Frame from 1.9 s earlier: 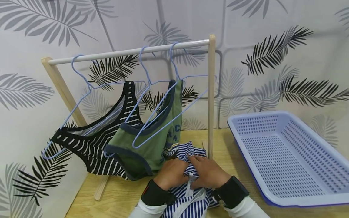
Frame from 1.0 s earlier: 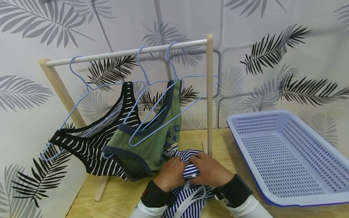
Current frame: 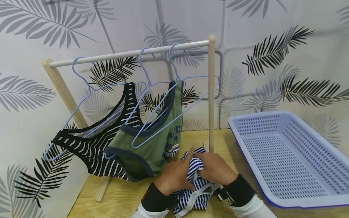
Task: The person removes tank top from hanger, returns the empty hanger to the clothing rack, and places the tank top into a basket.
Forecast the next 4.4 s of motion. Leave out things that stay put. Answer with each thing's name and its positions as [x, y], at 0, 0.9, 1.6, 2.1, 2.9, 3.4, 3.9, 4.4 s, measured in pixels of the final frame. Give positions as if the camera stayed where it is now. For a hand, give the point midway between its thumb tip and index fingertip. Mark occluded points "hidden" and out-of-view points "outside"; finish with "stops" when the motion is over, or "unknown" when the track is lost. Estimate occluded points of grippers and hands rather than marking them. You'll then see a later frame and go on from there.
blue and white striped tank top: [195, 185] [192, 183] [192, 183] [191, 184] [244, 182] [315, 163] [326, 167] [313, 183]
left hand: [194, 164] [191, 165] [192, 166] [190, 161] [224, 141] [269, 131] [288, 142] [283, 156]
right hand: [196, 160] [188, 166] [193, 167] [192, 165] [227, 146] [275, 134] [295, 143] [289, 160]

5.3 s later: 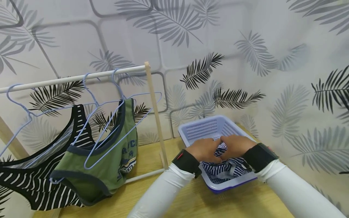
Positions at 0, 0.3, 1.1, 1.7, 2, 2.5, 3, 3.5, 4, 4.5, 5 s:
green tank top: [102, 167] [102, 167] [102, 167] [102, 167] [102, 167] [102, 167] [102, 167] [98, 164] [87, 165] [85, 171] [84, 180]
light blue wire hanger: [94, 123] [94, 123] [94, 123] [94, 123] [94, 123] [94, 123] [92, 121] [84, 120] [67, 121] [61, 130] [64, 141]
left hand: [219, 148] [205, 143] [163, 143] [138, 140] [110, 132] [78, 132] [83, 135] [73, 134] [49, 139] [39, 155] [35, 170]
right hand: [218, 148] [209, 136] [177, 135] [162, 130] [157, 133] stops

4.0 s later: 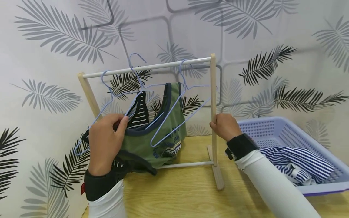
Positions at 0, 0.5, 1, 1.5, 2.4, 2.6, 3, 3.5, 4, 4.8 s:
green tank top: [154, 144] [153, 149] [154, 156] [161, 158] [164, 165] [162, 165] [156, 170] [153, 171] [147, 170] [150, 172]
light blue wire hanger: [144, 105] [141, 111] [145, 120] [156, 128] [157, 140] [153, 140] [145, 142] [139, 143] [134, 143] [138, 145]
left hand: [131, 118] [126, 129] [126, 140] [132, 150] [132, 161] [130, 161] [123, 163] [119, 163] [113, 165] [116, 165]
right hand: [211, 124] [212, 124] [212, 124] [213, 124] [214, 124] [214, 125] [212, 125] [210, 113] [169, 125] [184, 119]

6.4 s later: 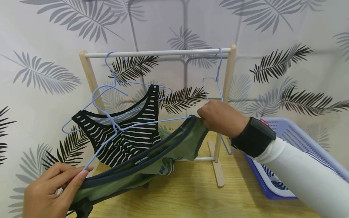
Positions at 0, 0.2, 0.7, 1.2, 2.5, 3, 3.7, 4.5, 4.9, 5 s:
green tank top: [150, 168] [150, 165] [154, 169] [162, 168] [171, 173] [177, 174] [187, 180] stops
light blue wire hanger: [125, 148] [123, 147] [133, 139] [152, 136] [166, 141] [169, 141] [172, 141] [176, 139] stops
left hand: [95, 167] [93, 165] [105, 161] [126, 156] [139, 156] [142, 154] [146, 155] [152, 154] [146, 157] [143, 158]
right hand: [204, 118] [206, 119] [207, 127] [204, 140] [204, 169] [204, 170] [188, 143] [177, 122] [179, 119] [180, 119]

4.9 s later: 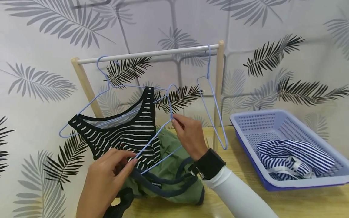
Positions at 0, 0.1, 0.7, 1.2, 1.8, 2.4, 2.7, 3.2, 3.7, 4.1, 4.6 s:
light blue wire hanger: [171, 134] [170, 135] [171, 131] [170, 131] [170, 133] [173, 132] [173, 138] [171, 138] [160, 119] [158, 104] [164, 91]
left hand: [140, 156] [137, 157] [133, 159] [130, 159] [138, 155] [153, 155] [154, 162] [161, 145] [155, 130] [150, 113] [159, 98]
right hand: [173, 117] [174, 117] [175, 113] [178, 113] [175, 115] [178, 117] [177, 118] [175, 118] [183, 139] [179, 163] [177, 176]

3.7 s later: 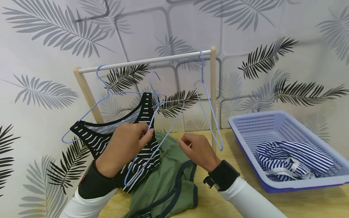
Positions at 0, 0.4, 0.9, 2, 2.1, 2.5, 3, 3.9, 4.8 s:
green tank top: [165, 182] [165, 182] [165, 182] [161, 181] [161, 181] [161, 181] [168, 177] [178, 173] [179, 174]
light blue wire hanger: [158, 123] [155, 108] [161, 96] [165, 104] stops
left hand: [151, 133] [146, 117] [154, 102] [159, 114] [158, 116] [131, 144] [166, 174] [174, 175] [176, 175]
right hand: [180, 142] [178, 166] [175, 178] [175, 182] [175, 181] [172, 162] [175, 163] [192, 191] [180, 180]

